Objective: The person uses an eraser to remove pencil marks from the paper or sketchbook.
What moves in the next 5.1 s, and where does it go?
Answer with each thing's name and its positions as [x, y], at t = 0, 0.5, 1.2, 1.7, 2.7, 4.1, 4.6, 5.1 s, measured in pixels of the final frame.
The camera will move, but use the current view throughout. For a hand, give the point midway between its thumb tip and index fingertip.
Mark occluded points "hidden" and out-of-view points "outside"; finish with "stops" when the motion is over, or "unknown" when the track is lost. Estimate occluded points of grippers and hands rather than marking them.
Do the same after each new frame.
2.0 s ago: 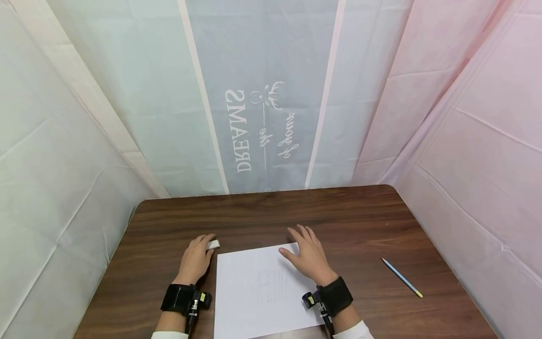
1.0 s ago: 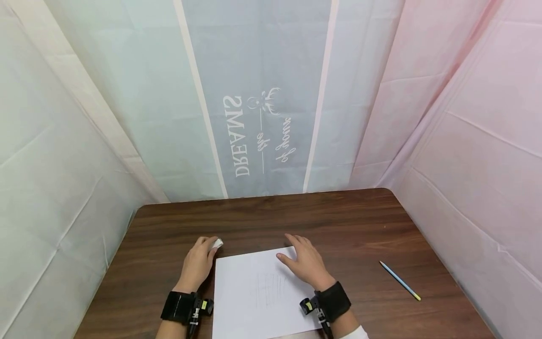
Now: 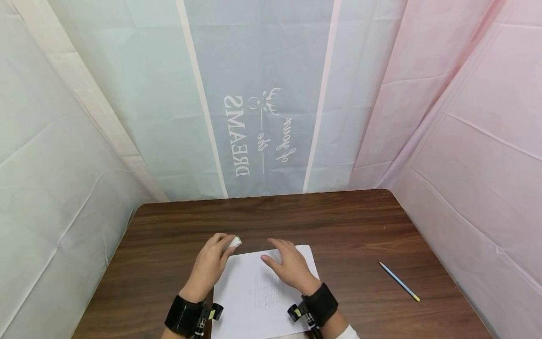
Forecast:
white eraser: [235, 242] [242, 244] [251, 253] [251, 256] [255, 254] stops
left hand: [238, 246] [245, 248] [255, 256] [258, 259] [257, 260] [240, 280] [241, 294] [242, 297]
right hand: [268, 250] [266, 251] [257, 251] [255, 251] [252, 256] [263, 255] stops

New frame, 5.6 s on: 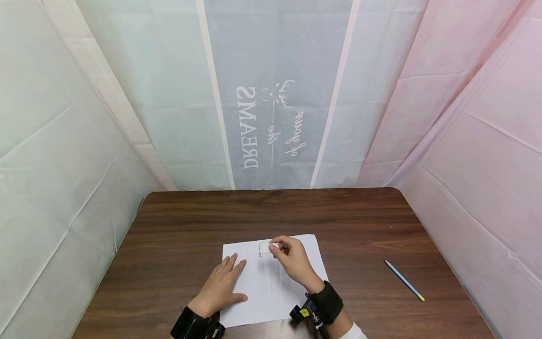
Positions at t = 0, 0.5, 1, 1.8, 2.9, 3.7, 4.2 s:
right hand: [273, 249] [273, 249] [271, 250] [266, 255] [267, 258] stops

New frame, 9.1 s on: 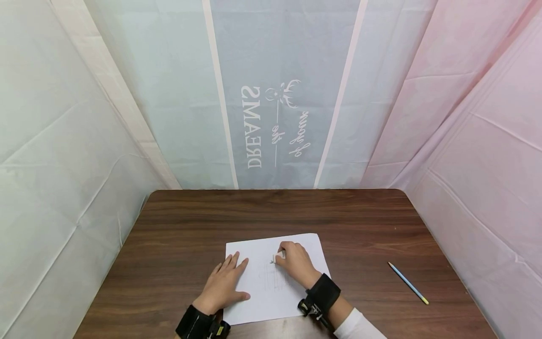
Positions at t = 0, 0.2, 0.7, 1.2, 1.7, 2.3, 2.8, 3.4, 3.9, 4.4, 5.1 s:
white eraser: [278, 256] [279, 256] [279, 256] [280, 256] [281, 256] [282, 255] [283, 255] [285, 255] [286, 255] stops
right hand: [281, 260] [282, 260] [282, 260] [283, 259] [284, 259] [285, 259] [287, 258] [288, 258] [290, 259] stops

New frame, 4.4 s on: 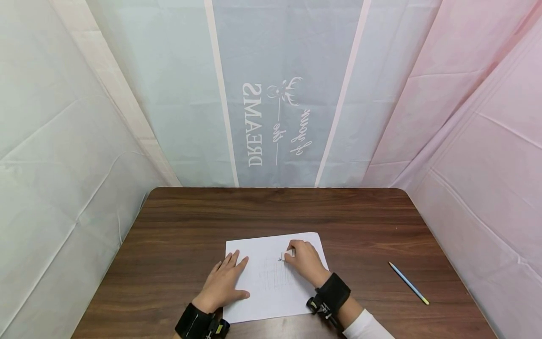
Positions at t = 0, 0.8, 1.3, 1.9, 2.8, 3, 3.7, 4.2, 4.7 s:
white eraser: [287, 253] [290, 253] [292, 253] [293, 253] [296, 253] [296, 253] stops
right hand: [291, 257] [293, 257] [295, 257] [297, 257] [299, 257] stops

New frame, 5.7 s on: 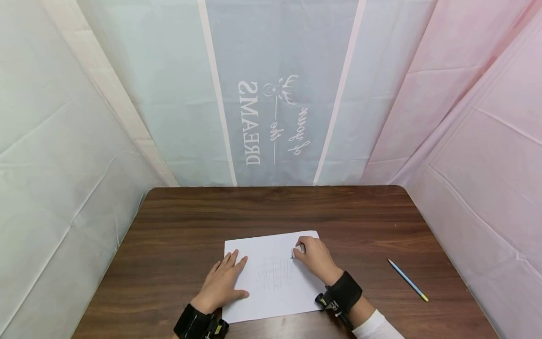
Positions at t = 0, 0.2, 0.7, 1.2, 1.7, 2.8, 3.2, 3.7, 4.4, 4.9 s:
white eraser: [296, 250] [295, 249] [286, 245] [272, 248] [263, 251] [262, 260] stops
right hand: [300, 253] [298, 251] [287, 247] [273, 249] [263, 254] [263, 262] [264, 264] stops

